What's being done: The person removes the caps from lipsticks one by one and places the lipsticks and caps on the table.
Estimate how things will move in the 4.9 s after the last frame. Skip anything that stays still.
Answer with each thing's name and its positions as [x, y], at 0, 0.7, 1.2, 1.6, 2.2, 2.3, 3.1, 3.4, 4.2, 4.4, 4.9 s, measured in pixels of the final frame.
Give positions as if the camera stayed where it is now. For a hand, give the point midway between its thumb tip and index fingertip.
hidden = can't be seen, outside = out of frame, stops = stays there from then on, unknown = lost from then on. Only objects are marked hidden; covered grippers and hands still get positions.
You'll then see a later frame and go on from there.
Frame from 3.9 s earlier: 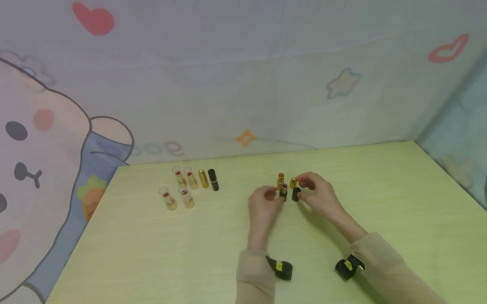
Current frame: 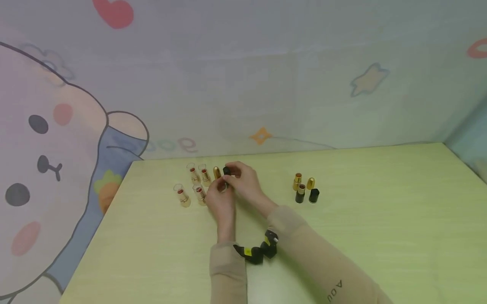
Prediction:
black lipstick with pink tip: [226, 185] [225, 184] [227, 184] [230, 183] [233, 184] [233, 184] [238, 185] [238, 185] [245, 186] [245, 187] [250, 187]
black lipstick cap: [227, 171] [228, 172] [230, 171] [233, 171] [237, 172] [237, 172] [241, 172] [243, 171] [249, 172] [251, 173] [255, 173]
left hand: [236, 177] [237, 178] [239, 178] [243, 180] [245, 181] [245, 181] [249, 182] [251, 182] [255, 183] [256, 184] [260, 185]
right hand: [233, 169] [233, 170] [236, 170] [239, 170] [243, 170] [243, 170] [247, 170] [248, 170] [254, 168] [255, 169] [260, 169]

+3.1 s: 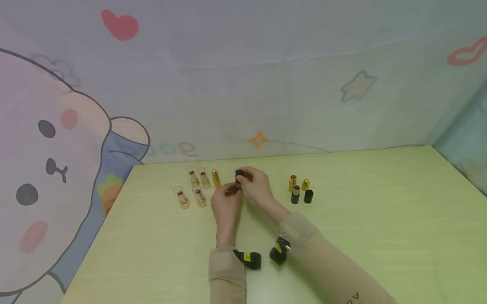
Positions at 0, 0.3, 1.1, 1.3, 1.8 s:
black lipstick with pink tip: [235, 187] [236, 187] [242, 188] [242, 188] [247, 188]
black lipstick cap: [239, 174] [240, 174] [247, 174] [248, 175] [252, 175]
left hand: [247, 184] [248, 184] [252, 185] [253, 185] [257, 187]
right hand: [244, 172] [245, 172] [251, 170] [252, 171] [257, 171]

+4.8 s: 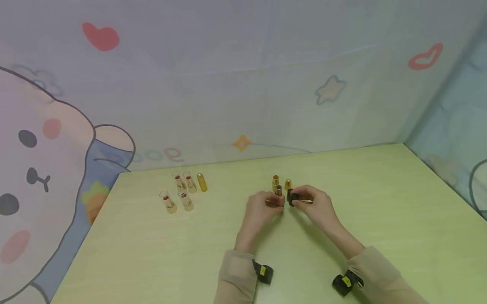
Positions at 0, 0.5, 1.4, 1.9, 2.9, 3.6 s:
black lipstick cap: [294, 198] [293, 205] [294, 208] stops
left hand: [287, 201] [287, 203] [287, 203] [285, 202] [264, 192] [247, 187]
right hand: [295, 193] [294, 200] [294, 203] [294, 202] [291, 187] [276, 176]

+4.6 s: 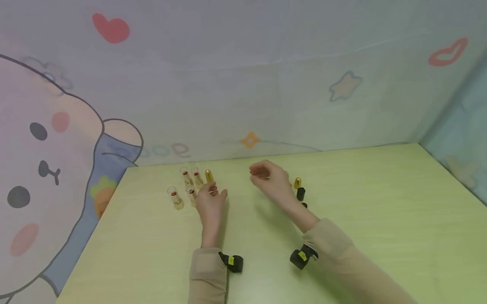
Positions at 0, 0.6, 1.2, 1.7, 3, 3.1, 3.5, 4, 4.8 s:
gold lipstick tube: [210, 181] [210, 181] [210, 181] [211, 182] [216, 185] [216, 185] [222, 181] [231, 180] [238, 179]
gold bullet-shaped cap: [208, 174] [208, 174] [208, 174] [209, 173] [217, 175] [218, 175] [224, 172] [231, 171] [239, 170]
left hand: [230, 184] [225, 184] [222, 182] [220, 180] [226, 180] [227, 180] [233, 178] [240, 178] [246, 178]
right hand: [257, 172] [242, 172] [227, 169] [218, 169] [224, 173] [225, 172] [230, 170] [237, 169] [244, 168]

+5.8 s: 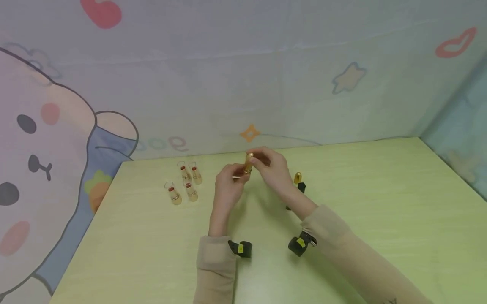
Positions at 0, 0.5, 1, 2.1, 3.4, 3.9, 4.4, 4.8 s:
gold lipstick tube: [247, 170] [257, 170] [270, 174] [290, 187] [295, 213] [295, 215] stops
gold bullet-shaped cap: [250, 158] [261, 159] [277, 162] [306, 177] [308, 212] [307, 218] stops
left hand: [255, 170] [264, 171] [275, 176] [295, 188] [298, 213] [299, 215] stops
right hand: [255, 156] [266, 155] [280, 158] [308, 172] [310, 206] [308, 212] stops

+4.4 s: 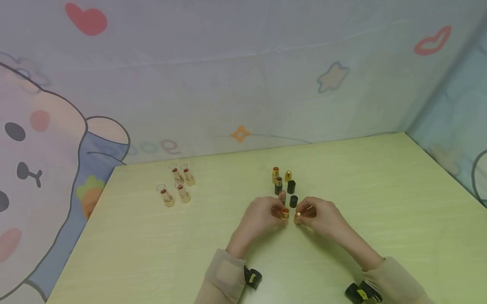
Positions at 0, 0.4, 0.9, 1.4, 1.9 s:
left hand: [289, 213] [289, 214] [288, 214] [285, 211] [270, 200]
right hand: [299, 211] [299, 213] [300, 211] [299, 202] [291, 188]

